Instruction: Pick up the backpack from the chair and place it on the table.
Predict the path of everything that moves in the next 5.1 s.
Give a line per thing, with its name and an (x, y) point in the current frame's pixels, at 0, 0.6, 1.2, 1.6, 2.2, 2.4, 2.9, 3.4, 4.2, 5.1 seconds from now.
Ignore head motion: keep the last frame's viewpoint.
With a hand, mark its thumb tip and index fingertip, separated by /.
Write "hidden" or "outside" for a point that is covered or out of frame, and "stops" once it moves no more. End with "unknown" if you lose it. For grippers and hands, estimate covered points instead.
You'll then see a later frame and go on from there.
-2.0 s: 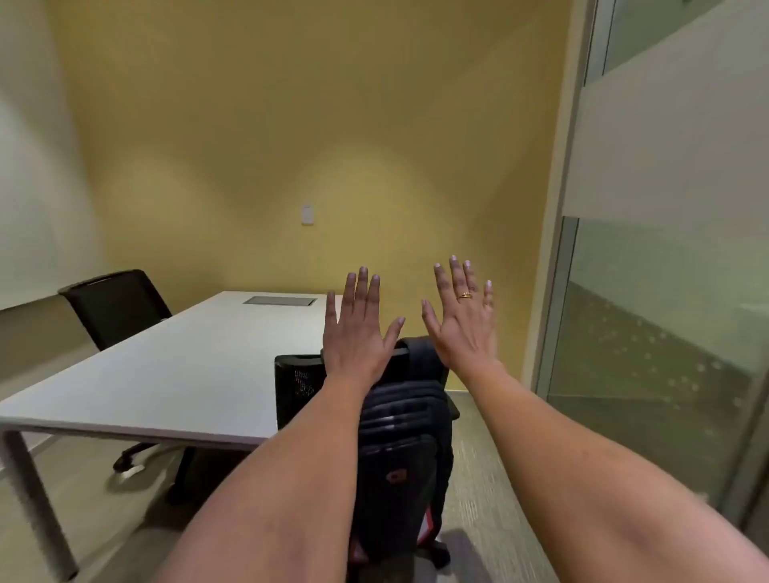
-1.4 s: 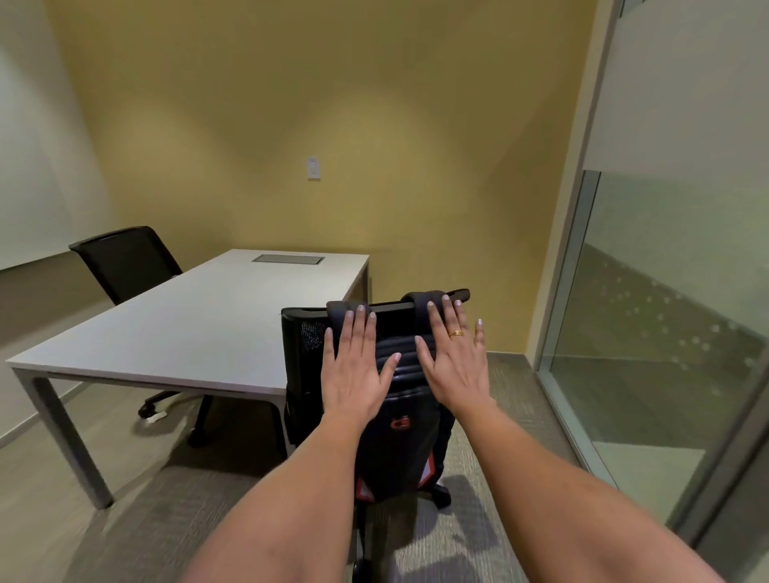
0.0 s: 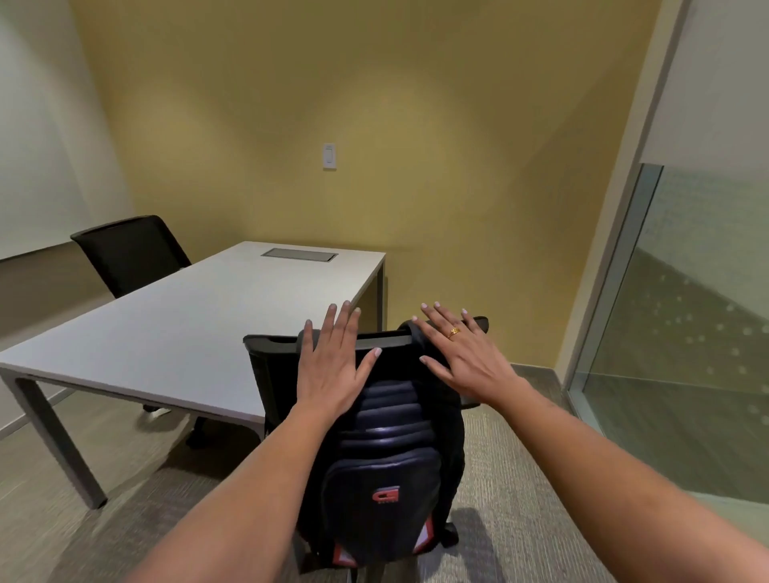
black backpack with red logo: (381, 471) (381, 471) (386, 465) (388, 462) (394, 460) (393, 458) (391, 463) (384, 464) (356, 477) (358, 473)
left hand: (381, 347)/(354, 303) (382, 323)/(359, 337) (380, 324)/(353, 344) (382, 319)/(355, 336) (373, 333)/(352, 337) (372, 331)/(352, 337) (371, 334)/(351, 341) (334, 389)/(353, 334) (281, 378)/(304, 318) (273, 388)/(257, 350)
right hand: (422, 354)/(415, 314) (423, 357)/(400, 313) (427, 362)/(426, 327) (445, 344)/(418, 323) (447, 323)/(465, 318) (451, 319)/(477, 325) (473, 383)/(444, 330) (469, 388)/(449, 332) (443, 387)/(428, 336) (429, 361)/(406, 313)

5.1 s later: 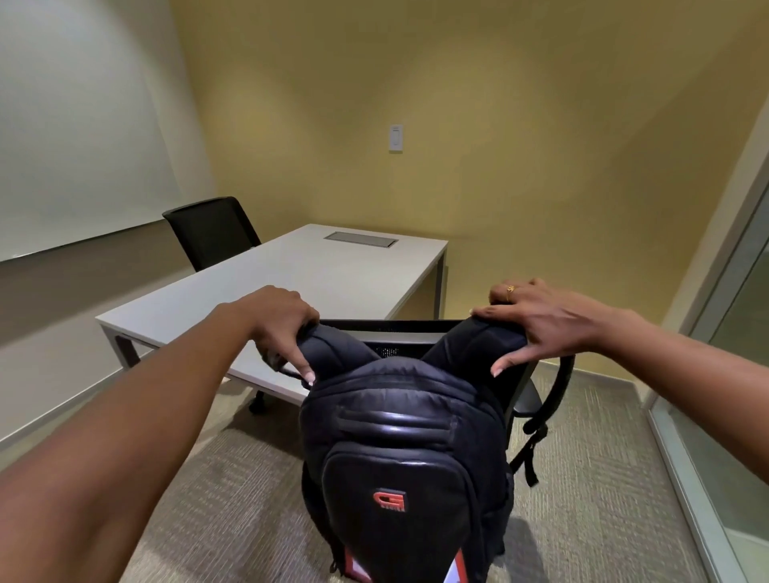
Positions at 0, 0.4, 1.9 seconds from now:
black backpack with red logo: (402, 475) (455, 498) outside
left hand: (319, 380)/(308, 337) (360, 380)/(359, 355) outside
right hand: (494, 372)/(469, 312) (537, 358)/(503, 297) outside

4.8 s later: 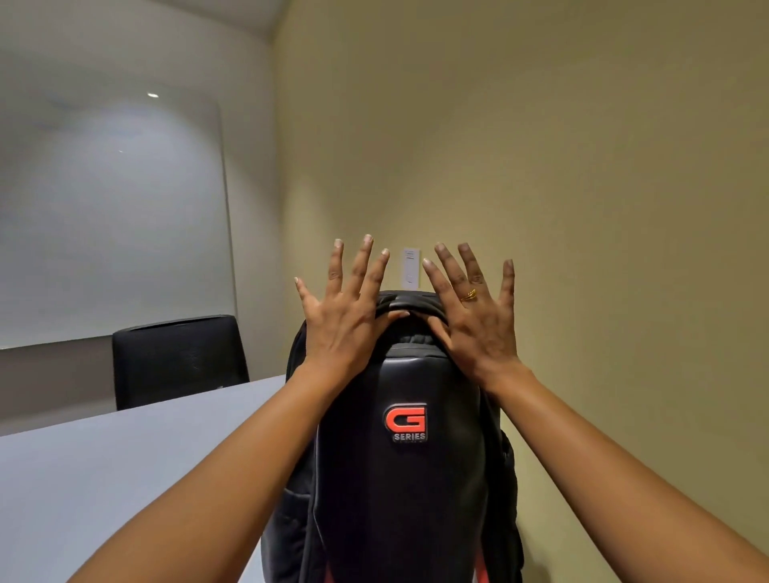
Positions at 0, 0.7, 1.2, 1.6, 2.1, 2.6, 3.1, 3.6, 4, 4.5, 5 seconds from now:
black backpack with red logo: (399, 457) (310, 373) (308, 379) (309, 381) (310, 381) (300, 379) (298, 384) (294, 392) (294, 392) (300, 388) (328, 379)
left hand: (409, 305)/(382, 251) (310, 304)/(289, 280) (299, 318)/(287, 300) (302, 319)/(292, 300) (308, 315)/(303, 299) (292, 315)/(282, 304) (293, 322)/(275, 307) (258, 312)/(252, 305) (274, 315)/(257, 311) (304, 305)/(303, 293) (319, 304)/(324, 297)
right hand: (426, 310)/(428, 257) (320, 308)/(320, 278) (313, 319)/(306, 297) (315, 320)/(310, 299) (322, 321)/(326, 303) (310, 327)/(317, 305) (310, 328)/(317, 307) (292, 346)/(310, 325) (303, 342)/(308, 321) (263, 344)/(304, 310) (325, 339)/(325, 306)

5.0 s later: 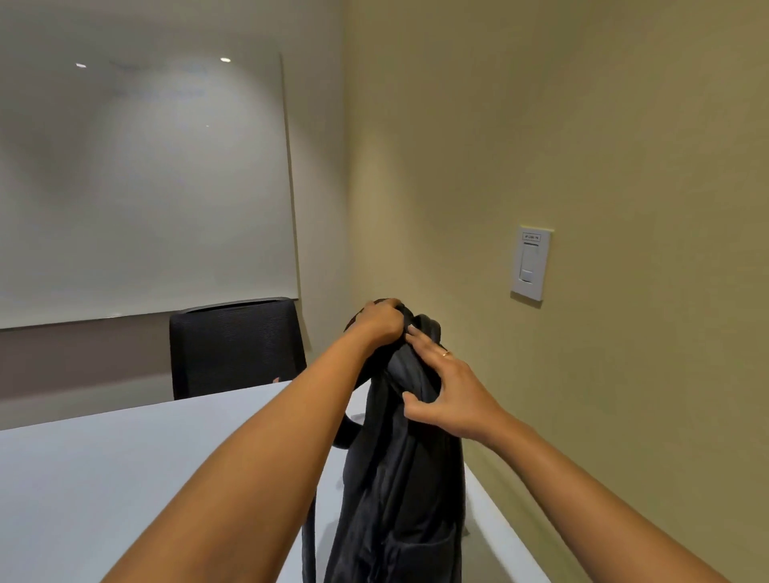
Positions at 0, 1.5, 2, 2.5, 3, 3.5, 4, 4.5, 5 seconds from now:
black backpack with red logo: (402, 463) (494, 459) (482, 447) (490, 455) (506, 454) (485, 464) stops
left hand: (390, 319)/(397, 304) (491, 356)/(471, 318) (435, 362)/(423, 319) (453, 395)/(433, 343) (489, 416)/(454, 367) (468, 423)/(437, 380) (449, 465)/(426, 418) outside/(418, 518) outside
right hand: (400, 396)/(401, 329) (532, 384)/(531, 364) (500, 380)/(533, 371) (513, 417)/(519, 377) (507, 406)/(517, 370) (494, 411)/(506, 383) (480, 470)/(499, 436) outside/(520, 538) outside

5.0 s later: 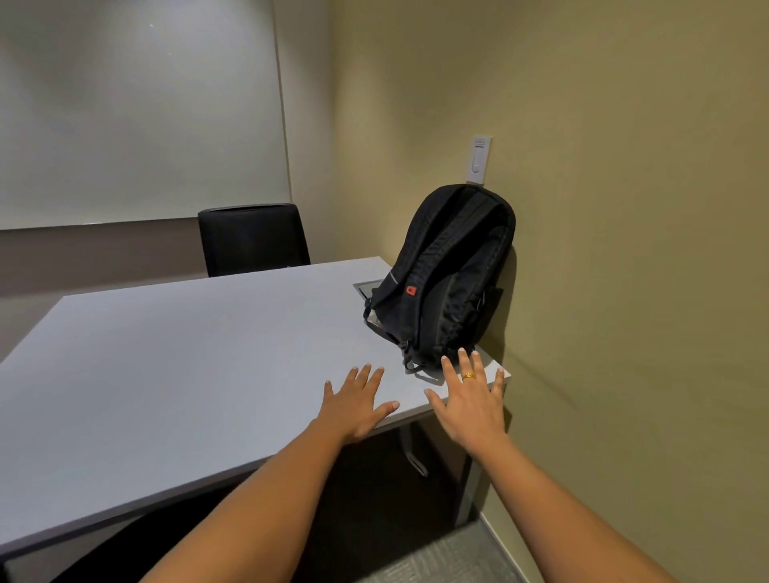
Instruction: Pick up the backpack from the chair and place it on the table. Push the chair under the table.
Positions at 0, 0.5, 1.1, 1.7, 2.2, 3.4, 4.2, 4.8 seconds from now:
left hand: (396, 399)/(381, 363) (301, 538)/(303, 472) outside unknown
right hand: (427, 381)/(445, 348) (359, 502)/(398, 456) outside unknown

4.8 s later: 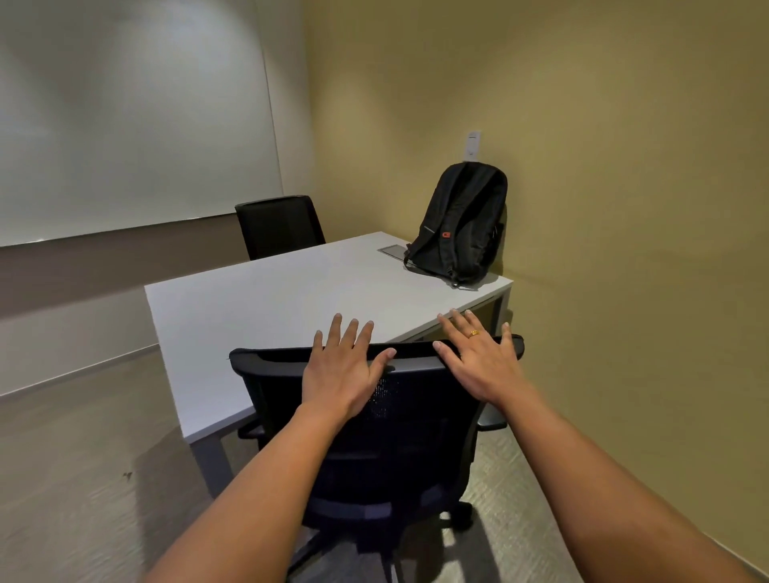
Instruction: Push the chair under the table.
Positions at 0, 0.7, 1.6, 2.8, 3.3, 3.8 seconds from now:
black mesh office chair: (382, 445) (430, 393) (481, 353) (480, 318) (486, 315) (496, 310)
left hand: (390, 347)/(369, 315) (459, 296)/(429, 277) (508, 266)/(474, 246) (481, 251)/(453, 237) stops
right hand: (436, 339)/(440, 308) (487, 287)/(479, 271) (499, 265)/(485, 249) (488, 244)/(466, 235) (478, 252)/(467, 238) (479, 251)/(469, 237)

